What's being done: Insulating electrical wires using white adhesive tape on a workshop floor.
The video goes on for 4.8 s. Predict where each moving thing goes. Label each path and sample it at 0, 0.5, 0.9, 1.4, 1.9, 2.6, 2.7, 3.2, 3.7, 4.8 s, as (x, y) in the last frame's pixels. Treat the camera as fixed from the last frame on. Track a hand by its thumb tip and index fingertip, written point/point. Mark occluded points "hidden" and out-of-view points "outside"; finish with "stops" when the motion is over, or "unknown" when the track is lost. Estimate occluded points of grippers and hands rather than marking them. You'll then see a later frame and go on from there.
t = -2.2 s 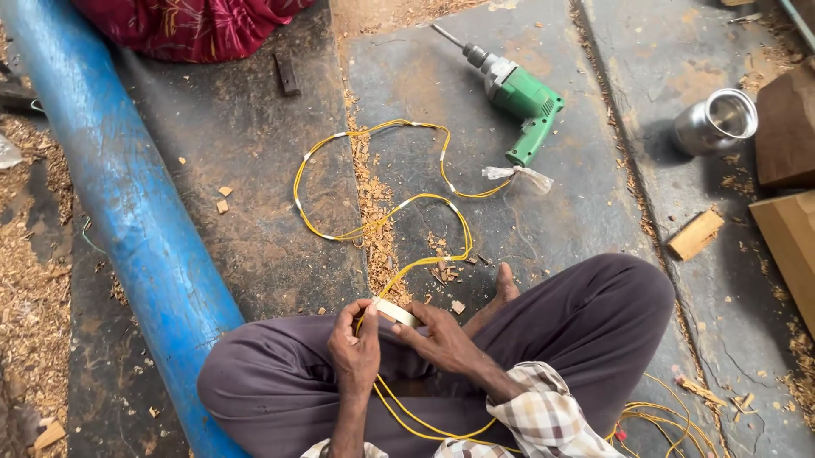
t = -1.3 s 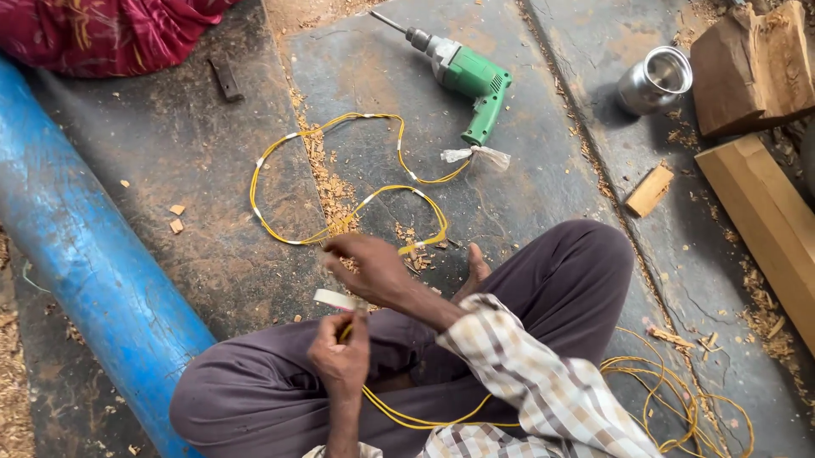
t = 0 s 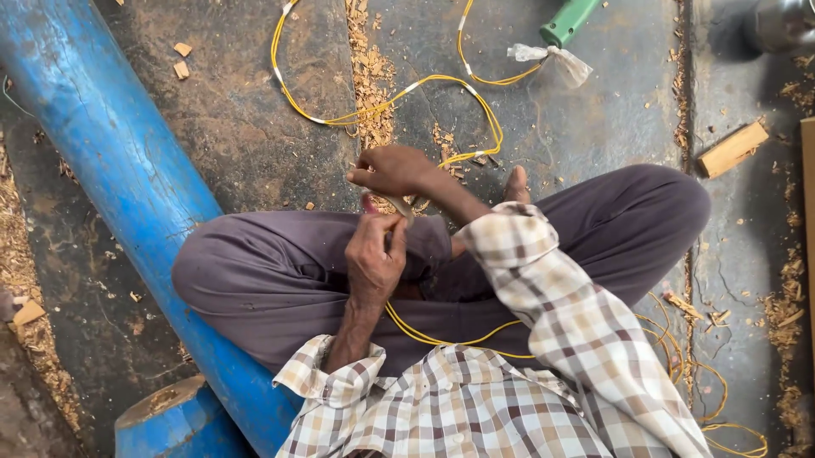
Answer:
roll of white adhesive tape: (388, 201) (392, 194) (410, 214) (412, 233) (414, 252) (440, 280) (444, 277) (449, 270) (454, 264) (444, 340)
yellow electrical wire pair: (386, 229) (386, 221) (388, 218) (395, 218) (389, 216) (395, 216) (400, 220) (398, 224) (386, 212) (300, 216)
left hand: (405, 224)/(395, 220) (393, 216)/(388, 215) (395, 214)/(385, 201) (392, 221)/(388, 217) (385, 218)/(384, 222) (382, 224)/(388, 205) (389, 226)/(398, 215) (393, 221)/(397, 215) (388, 210)/(395, 208) (271, 69)/(276, 91)
right hand: (346, 178)/(354, 180) (404, 221)/(400, 173) (406, 237)/(402, 209) (405, 224)/(399, 201) (401, 227)/(399, 218) (430, 250)/(418, 252) (437, 240)/(427, 247) (444, 238)/(429, 242) (455, 225)/(438, 235) (420, 302)/(424, 331)

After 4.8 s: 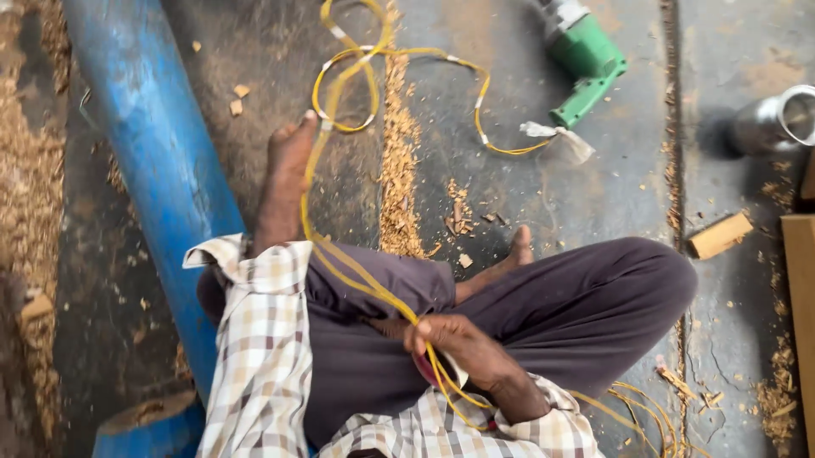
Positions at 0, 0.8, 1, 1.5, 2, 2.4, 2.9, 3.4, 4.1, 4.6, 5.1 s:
roll of white adhesive tape: (439, 369) (472, 338) (449, 275) (442, 272) (428, 268) (425, 278) (428, 273) (423, 256) (427, 260) (426, 264) (428, 268)
yellow electrical wire pair: (318, 242) (358, 220) (389, 234) (411, 255) (402, 256) (397, 259) (412, 253) (419, 261) stops
left hand: (311, 114)/(311, 132) (361, 209)/(370, 203) (395, 227)/(404, 226) (431, 256)/(426, 248) (414, 253)/(410, 258) (409, 254)/(410, 261) (411, 249)/(414, 250) (418, 262)/(421, 267) (415, 257)/(416, 251) (421, 265)/(420, 261) (423, 262)/(417, 253)
right hand: (420, 330)/(421, 358) (466, 292)/(433, 317) (461, 214)/(422, 223) (444, 224)/(426, 226) (435, 274)/(434, 273) (433, 269)/(420, 261) (436, 257)/(424, 249) (431, 256)/(425, 238) (432, 256)/(422, 238) (438, 251)/(427, 246) (436, 253)/(425, 247)

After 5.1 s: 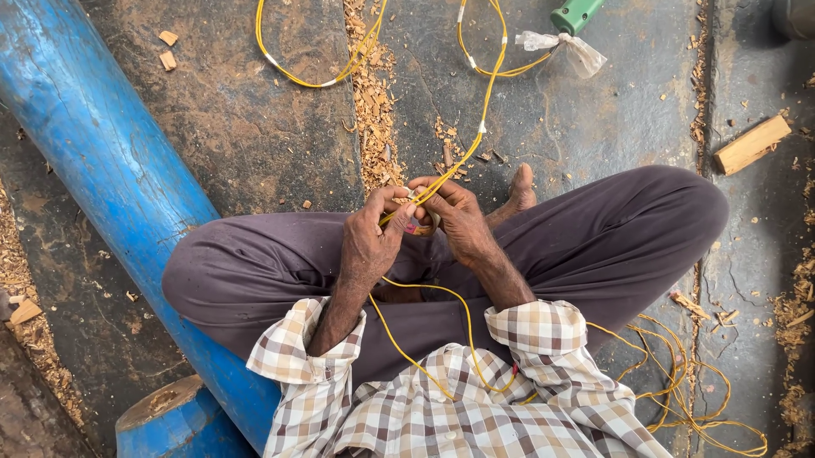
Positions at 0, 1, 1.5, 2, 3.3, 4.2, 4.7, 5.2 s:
roll of white adhesive tape: (418, 211) (410, 216) (409, 217) (418, 210) (413, 201) (381, 175) (388, 166) (367, 147)
yellow electrical wire pair: (407, 206) (408, 207) (400, 202) (390, 195) (387, 191) (371, 184) (368, 201) (378, 189)
left hand: (411, 206)/(403, 195) (405, 211)/(397, 198) (396, 209)/(395, 199) (388, 196)/(382, 191) (381, 196)/(379, 186) (370, 187)/(368, 165) (381, 196)/(372, 191) (379, 193)/(377, 180)
right hand: (426, 192)/(413, 185) (417, 198)/(409, 191) (417, 198)/(407, 196) (417, 224)/(420, 197) (419, 208)/(423, 167) (394, 211)/(397, 183) (397, 134)/(378, 159) (468, 141)/(455, 146)

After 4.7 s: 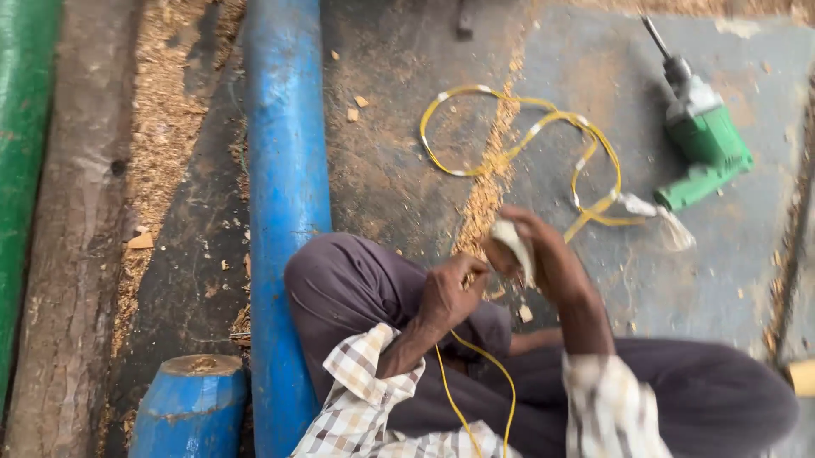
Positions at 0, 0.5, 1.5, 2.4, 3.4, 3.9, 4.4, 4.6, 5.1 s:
roll of white adhesive tape: (512, 252) (491, 235) (495, 316) hidden (525, 346) (532, 356) (528, 418) (539, 455) (519, 430)
yellow electrical wire pair: (474, 276) (486, 270) (491, 286) (498, 282) (504, 260) (497, 253) (445, 191) (424, 174) (464, 254)
left hand: (486, 277)/(481, 270) (487, 273)/(487, 264) (483, 284)/(486, 279) (492, 284)/(485, 278) (508, 263)/(515, 259) (507, 234)/(518, 225) (414, 104)/(426, 98) (392, 74)/(392, 74) (432, 168)/(440, 183)
right hand: (530, 231)/(506, 244) (576, 261)/(560, 262) (492, 293)/(499, 264) (500, 304)/(500, 301) (538, 310)/(523, 318) (536, 308)/(517, 320) (503, 362)/(505, 385) (506, 400)/(510, 421) (499, 375)/(495, 401)

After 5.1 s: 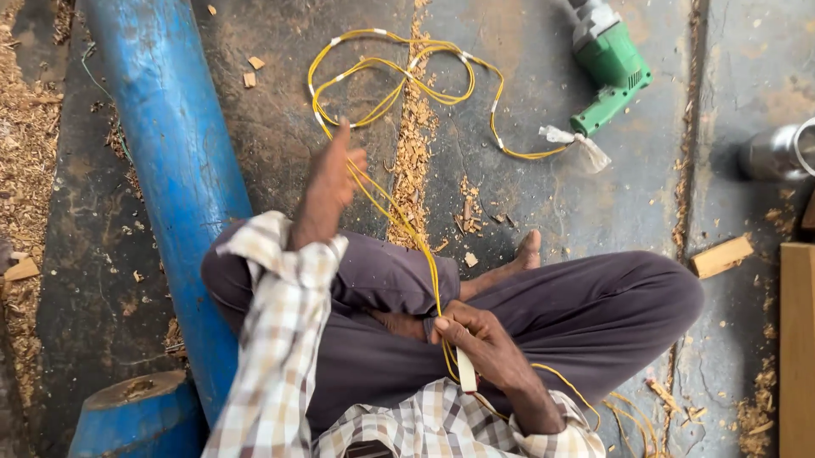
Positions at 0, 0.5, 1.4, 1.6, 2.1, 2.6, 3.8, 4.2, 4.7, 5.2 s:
roll of white adhesive tape: (465, 366) (478, 342) (439, 293) (432, 268) (439, 276) (449, 260) (441, 277) (441, 275) (431, 274) (380, 257)
yellow electrical wire pair: (388, 210) (351, 241) (398, 278) (391, 280) (407, 275) (423, 284) (425, 284) (417, 279) (406, 287) (407, 279)
left hand: (340, 122)/(353, 138) (346, 192)/(376, 201) (424, 269)/(417, 269) (416, 267)/(411, 267) (417, 276)/(417, 258) (426, 288)/(427, 269) (426, 292)/(421, 271) (418, 286)/(416, 275) (416, 279)/(405, 276) (416, 278)/(406, 275)
right hand: (439, 322)/(439, 345) (476, 287)/(432, 288) (432, 299)/(445, 259) (440, 293)/(450, 269) (439, 289)/(439, 286) (456, 270)/(447, 270) (440, 289)/(434, 276) (440, 293)/(440, 277) (433, 273)/(412, 246) (342, 204)/(362, 195)

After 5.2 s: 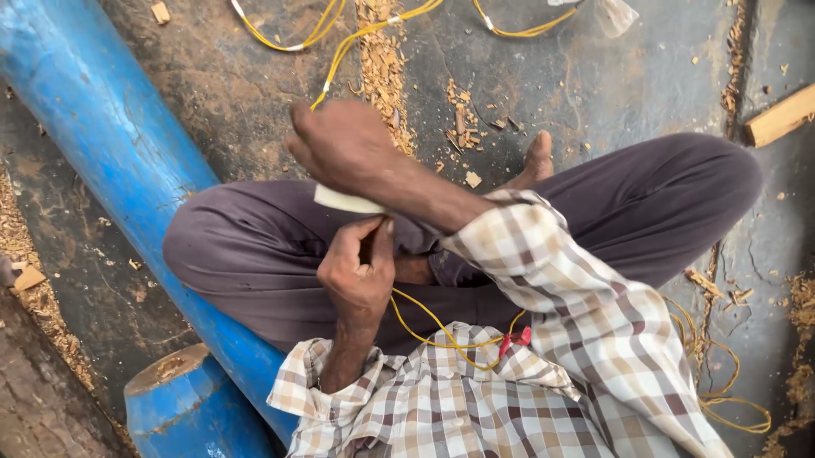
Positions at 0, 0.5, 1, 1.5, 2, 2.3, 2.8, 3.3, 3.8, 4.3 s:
roll of white adhesive tape: (349, 200) (369, 192) (401, 222) (388, 209) (376, 195) (383, 201) (397, 205) (375, 226) (326, 204) (353, 198)
yellow electrical wire pair: (379, 226) (375, 212) (371, 210) (393, 233) (365, 214) (372, 209) (380, 208) (372, 234) (367, 206) (373, 213)
left hand: (389, 223)/(377, 221) (376, 220)/(368, 214) (372, 216)/(363, 209) (400, 238)/(400, 229) (367, 220)/(356, 207) (372, 216)/(366, 201) (382, 208)/(372, 204) (372, 208)/(362, 197) (347, 203)/(364, 199) (365, 207)/(397, 222)
right hand: (286, 145)/(310, 127) (392, 228)/(393, 206) (405, 265)/(394, 198) (316, 224)/(320, 200) (390, 147)/(382, 125) (403, 213)/(389, 195) (408, 204)/(409, 205) (353, 193)/(369, 198) (357, 168)/(359, 185) (346, 182)/(352, 187)

